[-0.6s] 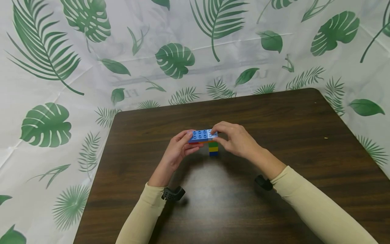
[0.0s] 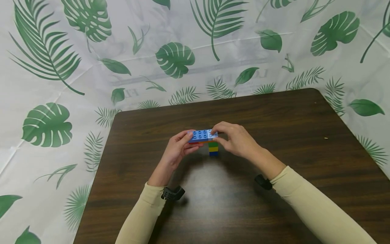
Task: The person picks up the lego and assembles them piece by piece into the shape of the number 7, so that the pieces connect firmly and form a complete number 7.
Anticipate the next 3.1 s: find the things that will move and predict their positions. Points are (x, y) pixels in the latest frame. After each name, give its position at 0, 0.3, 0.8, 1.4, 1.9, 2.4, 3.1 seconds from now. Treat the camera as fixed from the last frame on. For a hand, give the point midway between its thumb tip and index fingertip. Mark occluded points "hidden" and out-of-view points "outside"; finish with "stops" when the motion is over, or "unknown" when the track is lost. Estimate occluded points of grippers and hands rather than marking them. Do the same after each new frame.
multicolored lego number 7 assembly: (207, 139) (207, 139) (206, 139) (207, 136) (212, 137) (215, 142) (217, 147)
left hand: (196, 132) (195, 132) (195, 132) (191, 132) (194, 133) (197, 140) (199, 145)
right hand: (214, 138) (214, 138) (214, 138) (215, 133) (219, 129) (221, 134) (222, 139)

